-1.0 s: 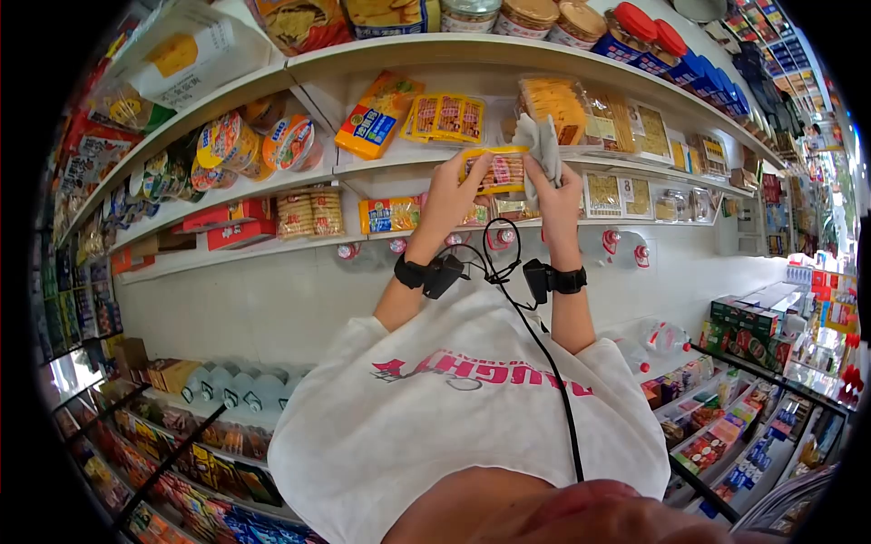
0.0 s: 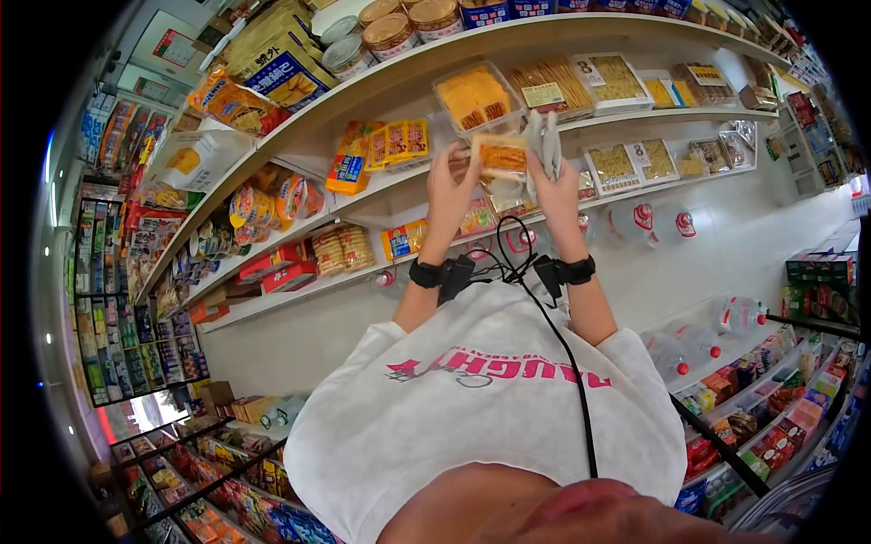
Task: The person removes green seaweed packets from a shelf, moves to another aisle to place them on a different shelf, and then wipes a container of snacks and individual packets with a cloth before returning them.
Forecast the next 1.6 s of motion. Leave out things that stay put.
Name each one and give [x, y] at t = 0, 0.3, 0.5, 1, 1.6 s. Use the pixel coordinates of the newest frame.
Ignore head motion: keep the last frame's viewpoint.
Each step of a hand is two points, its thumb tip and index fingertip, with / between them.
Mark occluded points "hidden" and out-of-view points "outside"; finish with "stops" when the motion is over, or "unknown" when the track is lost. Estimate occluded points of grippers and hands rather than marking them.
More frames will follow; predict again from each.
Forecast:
yellow snack packet: [501, 156] [503, 146] [474, 183] [413, 175] [364, 161]
gray cleaning cloth: [544, 141] [492, 161] [498, 142] [445, 146] [380, 150]
left hand: [468, 155]/[463, 147] [475, 155]/[499, 158] [486, 177]/[492, 174] [412, 181]/[411, 183] [357, 168]/[361, 168]
right hand: [530, 156]/[528, 154] [487, 187]/[490, 155] [492, 164]/[493, 153] [434, 159]/[443, 160] [370, 162]/[378, 162]

